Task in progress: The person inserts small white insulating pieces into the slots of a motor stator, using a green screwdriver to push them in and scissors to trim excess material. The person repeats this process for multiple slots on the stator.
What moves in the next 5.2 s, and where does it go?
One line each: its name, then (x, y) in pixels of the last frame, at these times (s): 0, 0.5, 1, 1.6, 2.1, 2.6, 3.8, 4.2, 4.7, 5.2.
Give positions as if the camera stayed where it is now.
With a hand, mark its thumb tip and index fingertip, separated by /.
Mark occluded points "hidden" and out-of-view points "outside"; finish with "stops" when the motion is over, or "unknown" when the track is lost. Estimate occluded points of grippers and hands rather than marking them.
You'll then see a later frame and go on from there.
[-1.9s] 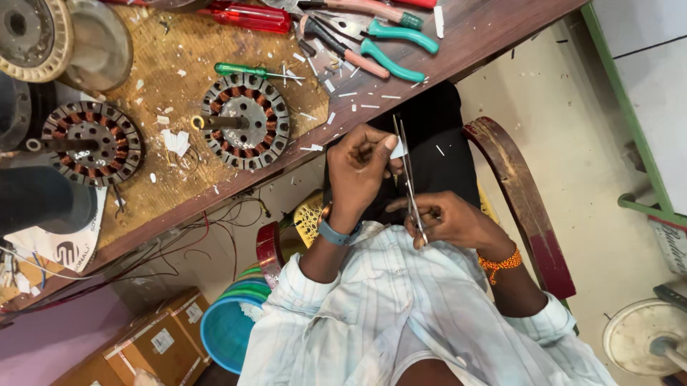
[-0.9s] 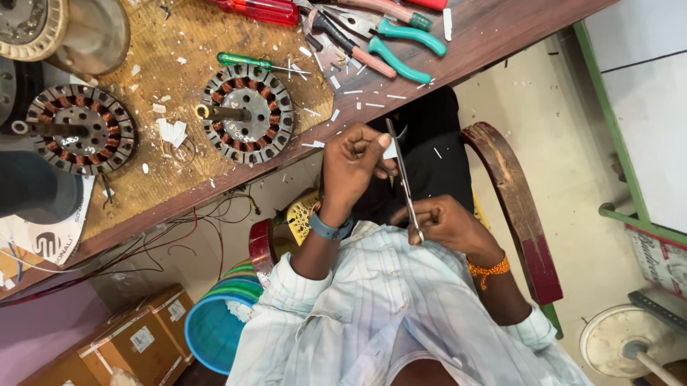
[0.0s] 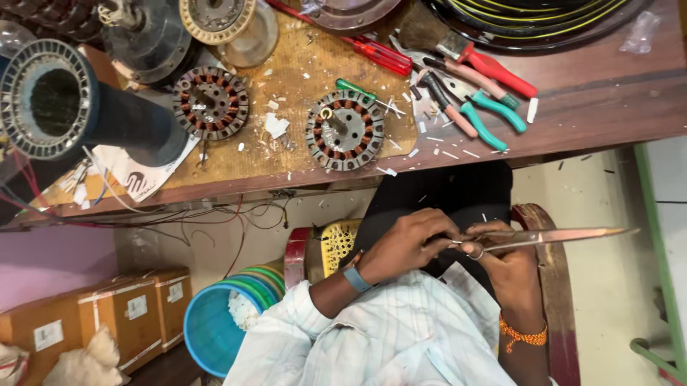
steel scissors: (540, 237) (522, 248) (556, 239) (464, 237) (451, 244) (448, 248) (459, 238) (494, 280) (590, 95) (587, 79)
small white insulating piece: (456, 242) (457, 241) (474, 224) (450, 209) (444, 213) (439, 216) (457, 205) (436, 190) (422, 213) (436, 225)
left hand: (452, 246)/(456, 236) (451, 241)/(455, 235) (467, 234)/(473, 217) (445, 205)/(450, 200) (442, 205)/(442, 207) (439, 207)/(437, 212) (450, 200)/(452, 195) (433, 185)/(436, 181) (417, 211)/(414, 211) (430, 223)/(433, 221)
right hand: (463, 245)/(469, 232) (456, 237)/(468, 228) (476, 230)/(490, 219) (439, 292)/(434, 253) (450, 305)/(428, 265) (446, 306)/(433, 276) (443, 295)/(437, 264) (488, 286)/(467, 266) (617, 141)/(621, 119) (442, 229)/(441, 217)

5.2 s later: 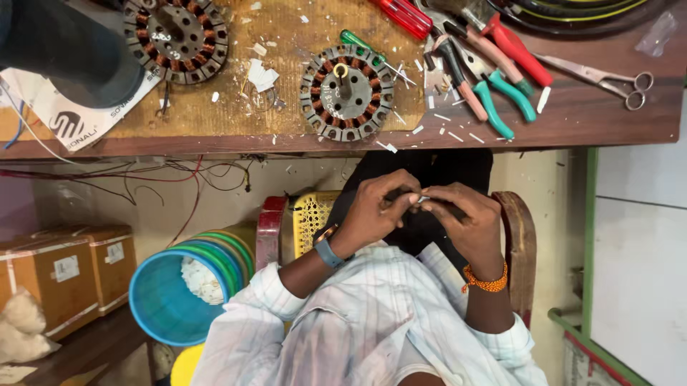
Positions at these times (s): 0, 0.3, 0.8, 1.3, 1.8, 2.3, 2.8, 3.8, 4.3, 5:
small white insulating piece: (421, 199) (426, 193) (432, 197) (430, 200) hidden hidden hidden (378, 109) hidden hidden
copper-wound motor stator with shaft: (346, 92) (346, 92) (346, 92) (346, 92) (346, 92) (358, 90) (353, 81) (330, 94) (316, 97) (306, 103)
left hand: (415, 196)/(418, 195) (418, 198)/(421, 188) (421, 201)/(423, 187) (425, 204)/(427, 191) (344, 101)/(330, 91) (331, 113)/(351, 92) (336, 103)/(351, 84) (343, 120)/(343, 113) (361, 128)/(369, 104) (348, 136)/(381, 95)
right hand: (425, 203)/(428, 192) (433, 193)/(435, 192) (433, 199)/(440, 189) (432, 197)/(438, 194) (524, 373)/(524, 382) (547, 374)/outside outside (386, 110)/(391, 104) (388, 123)/(399, 111) (382, 133)/(383, 121)

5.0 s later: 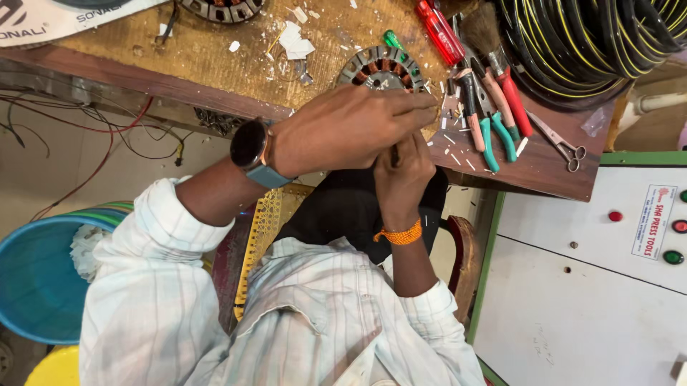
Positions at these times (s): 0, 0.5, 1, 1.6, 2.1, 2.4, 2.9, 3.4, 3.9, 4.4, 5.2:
copper-wound motor stator with shaft: (381, 89) (389, 91) (389, 98) (391, 94) (394, 98) (396, 99) (398, 102) (397, 104) (397, 93) (397, 93) (403, 101)
left hand: (383, 135)/(434, 107) (393, 137)/(435, 116) (390, 146)/(437, 129) (389, 165)/(434, 147) (403, 191)/(423, 138) (396, 201)/(443, 113) (397, 159)/(427, 82) (393, 149)/(396, 66) (383, 155)/(375, 95) (397, 173)/(417, 159) (386, 160)/(385, 145)
right hand: (386, 142)/(395, 131) (404, 143)/(407, 135) (407, 143)/(412, 144) (401, 145)/(404, 130) (413, 141)/(403, 126) (406, 135)/(408, 121) (401, 136)/(416, 125) (425, 144)/(412, 145) (440, 150)/(428, 156) (400, 173)/(402, 167) (402, 180)/(408, 167)

